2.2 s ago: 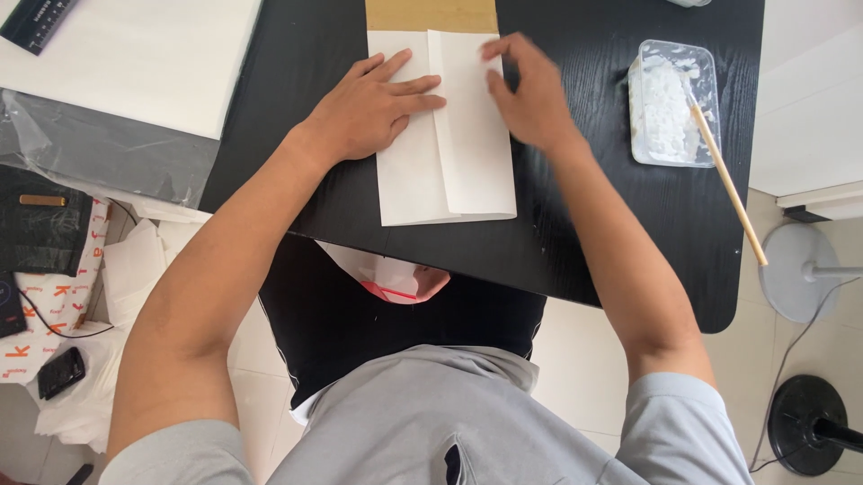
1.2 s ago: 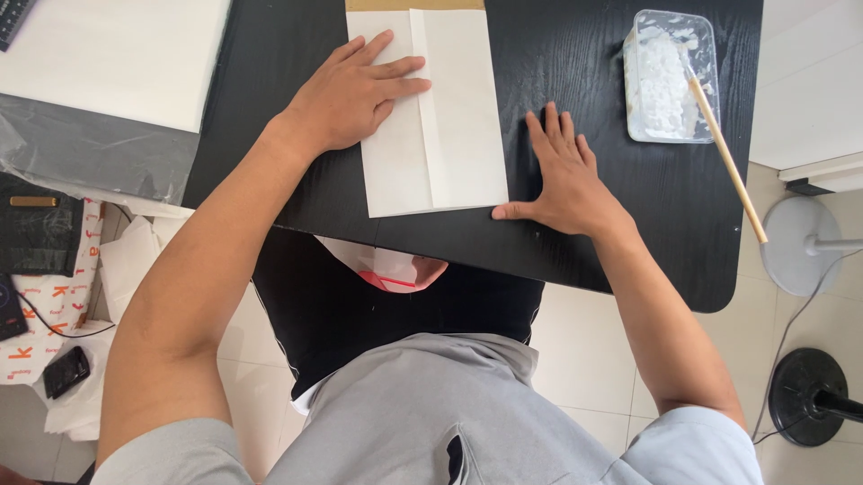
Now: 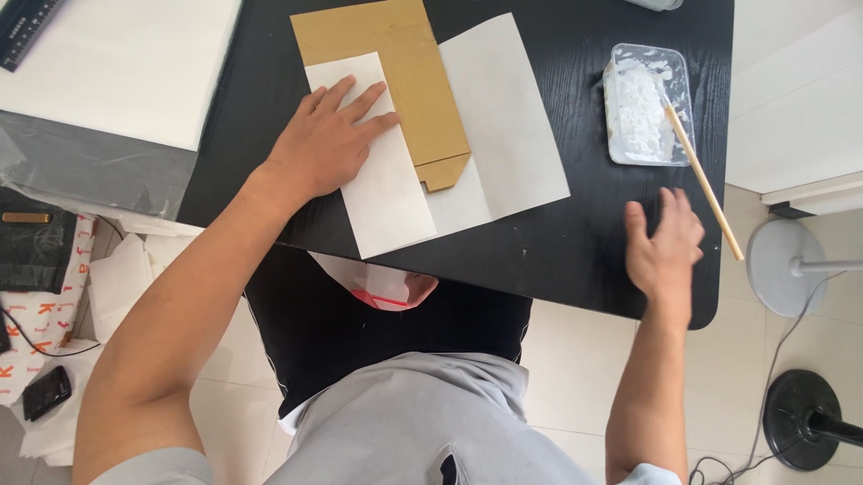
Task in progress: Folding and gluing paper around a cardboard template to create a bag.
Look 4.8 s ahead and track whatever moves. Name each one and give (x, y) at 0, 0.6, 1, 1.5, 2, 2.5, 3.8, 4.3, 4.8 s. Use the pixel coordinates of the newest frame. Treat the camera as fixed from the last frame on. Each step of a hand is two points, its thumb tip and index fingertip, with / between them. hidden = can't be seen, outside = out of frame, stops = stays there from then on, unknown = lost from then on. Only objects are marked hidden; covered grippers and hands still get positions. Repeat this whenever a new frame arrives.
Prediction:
long wooden glue brush: (699, 168) (771, 102) (753, 51) (751, 55) (762, 55) (736, 34) (586, 6) (617, 34) (631, 78)
left hand: (365, 137)/(394, 117) (393, 101)/(400, 113) (395, 108)/(429, 102) (393, 111)/(431, 106) (384, 104)/(417, 107) (466, 85)/(473, 89) (474, 102)/(484, 78) stops
right hand: (633, 206)/(661, 191) (741, 103)/(749, 87) (754, 51)/(742, 55) (753, 63)/(739, 58) (772, 50)/(758, 54) (770, 22)/(756, 34) (552, 13)/(551, 21) (565, 38)/(564, 48) (578, 78)/(577, 83)

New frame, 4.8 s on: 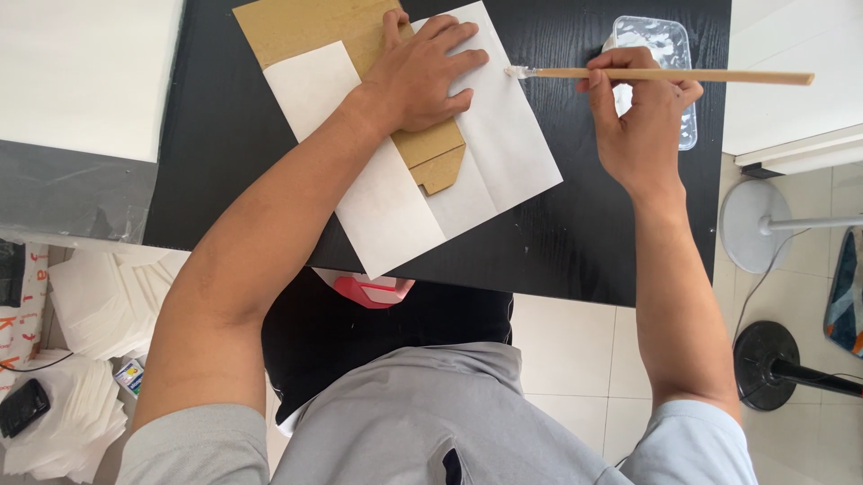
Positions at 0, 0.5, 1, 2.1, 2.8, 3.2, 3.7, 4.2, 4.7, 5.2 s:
long wooden glue brush: (661, 74) (673, 136) (681, 189) (751, 204) (723, 154) (725, 151) (728, 153) (728, 150) (682, 48) (620, 21)
right hand: (593, 68)/(591, 72) (609, 120)/(607, 119) (626, 169)/(614, 170) (696, 185)/(703, 184) (651, 137)/(651, 142) (658, 147)/(658, 153) (666, 152)/(662, 159) (674, 150)/(666, 155) (615, 33)/(617, 35) (562, 17)/(565, 21)

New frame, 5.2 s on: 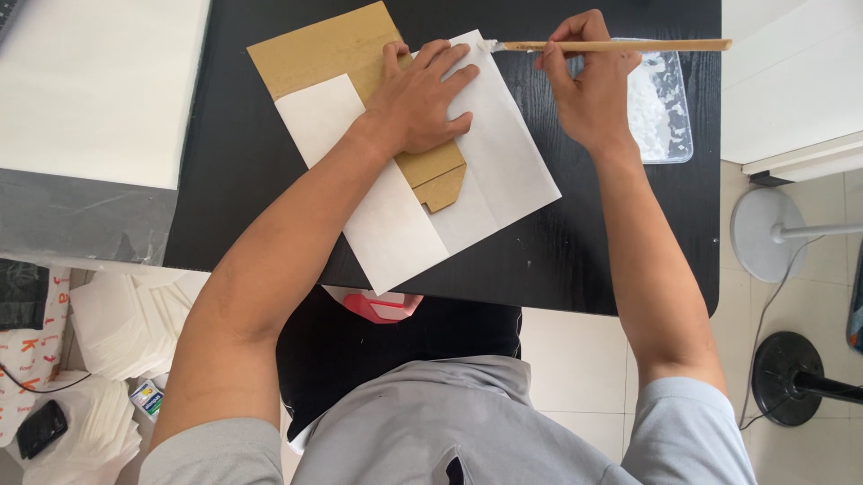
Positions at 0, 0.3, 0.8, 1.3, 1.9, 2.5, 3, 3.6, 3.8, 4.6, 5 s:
long wooden glue brush: (607, 46) (603, 35) (607, 23) (607, 16) (626, 11) (617, 23) (609, 24) (623, 46) (647, 41) (651, 65) (654, 67)
right hand: (552, 44)/(555, 47) (549, 34)/(549, 38) (554, 33)/(550, 36) (553, 28)/(547, 32) (563, 16)/(563, 18) (559, 38)/(555, 36) (581, 31)/(573, 35) (590, 61)/(580, 65) (587, 59)/(574, 72) (604, 88)/(594, 92) (607, 83)/(598, 90)

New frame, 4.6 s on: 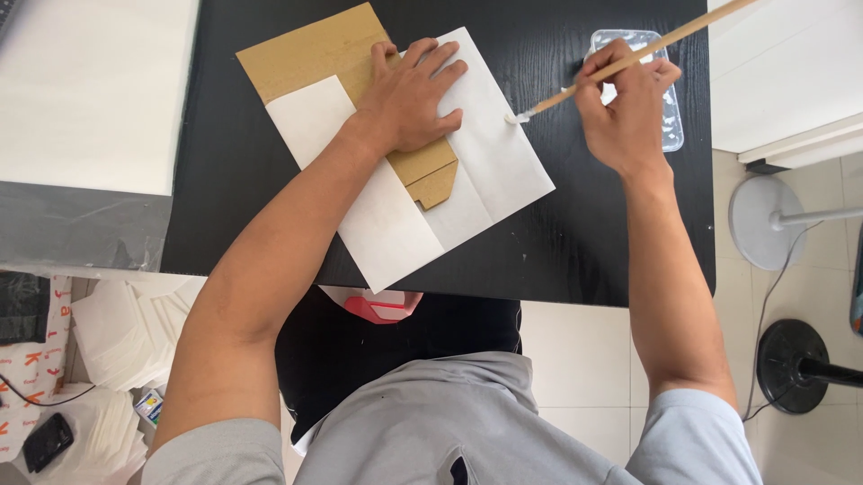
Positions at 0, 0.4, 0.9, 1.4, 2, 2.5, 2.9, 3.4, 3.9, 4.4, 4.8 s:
long wooden glue brush: (638, 55) (641, 56) (651, 62) (654, 74) (673, 98) (705, 111) (709, 115) (697, 113) (694, 109) (691, 105) (684, 94)
right hand: (592, 79)/(582, 84) (594, 75)/(586, 82) (597, 82)/(588, 91) (612, 94)/(602, 102) (625, 124)/(613, 132) (632, 134)/(621, 141) (635, 144)/(626, 150) (633, 139)/(625, 147) (640, 136)/(631, 142) (645, 130)/(634, 136) (604, 111)/(600, 119)

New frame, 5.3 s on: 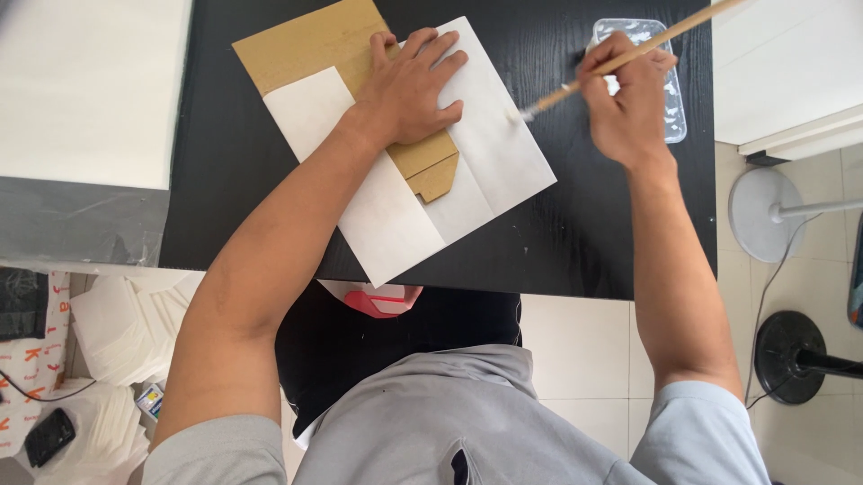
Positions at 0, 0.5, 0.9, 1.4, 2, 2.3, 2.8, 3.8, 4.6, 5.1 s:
long wooden glue brush: (638, 51) (600, 25) outside (601, 2) (586, 9) (638, 52) (696, 109) (713, 123) (689, 102) (771, 125)
left hand: (458, 99)/(459, 62) (457, 99)/(459, 60) (458, 99)/(460, 59) (458, 99)/(460, 59) (458, 98)/(461, 58) (458, 99)/(461, 58) (460, 98)/(462, 60) (461, 98)/(464, 59) (461, 98)/(464, 59) (467, 73)/(469, 65)
right hand: (591, 70)/(585, 80) (567, 45)/(559, 52) outside/(542, 11) (545, 6)/(535, 8) (553, 23)/(539, 40) (584, 66)/(577, 76) (626, 129)/(615, 140) (642, 139)/(631, 149) (609, 97)/(607, 105) (734, 104)/(730, 102)

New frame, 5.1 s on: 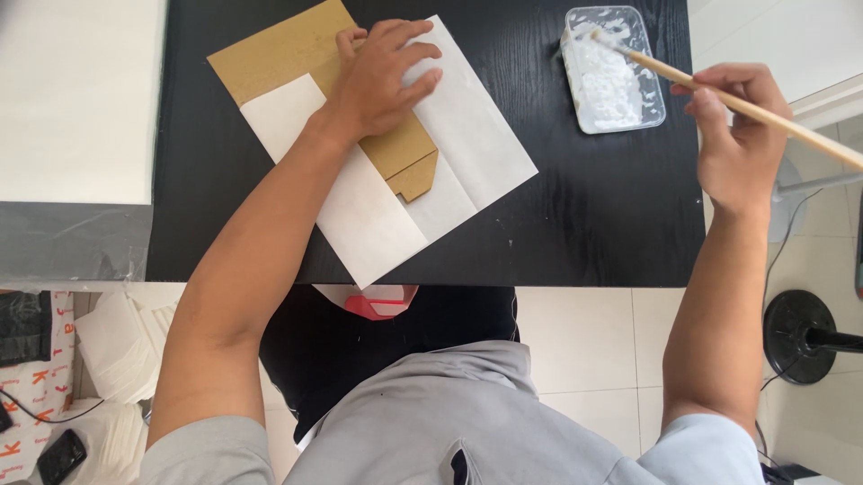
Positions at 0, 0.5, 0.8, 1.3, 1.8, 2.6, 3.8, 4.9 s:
white paper sheet: (388, 150) (392, 151) (392, 151) (392, 151) (392, 151) (393, 145) (420, 136) (411, 151)
brown cardboard template: (333, 100) (333, 100) (333, 100) (333, 100) (333, 100) (333, 100) (347, 93) (363, 89)
long wooden glue brush: (735, 102) (734, 100) (722, 91) (664, 133) stops
right hand: (700, 84)/(697, 83) (713, 85)/(714, 84) (698, 82)/(696, 74) (648, 137)/(676, 100) (693, 182)/(706, 138) (517, 222)/(494, 207) (500, 38)/(502, 64) (447, 109)/(456, 117)

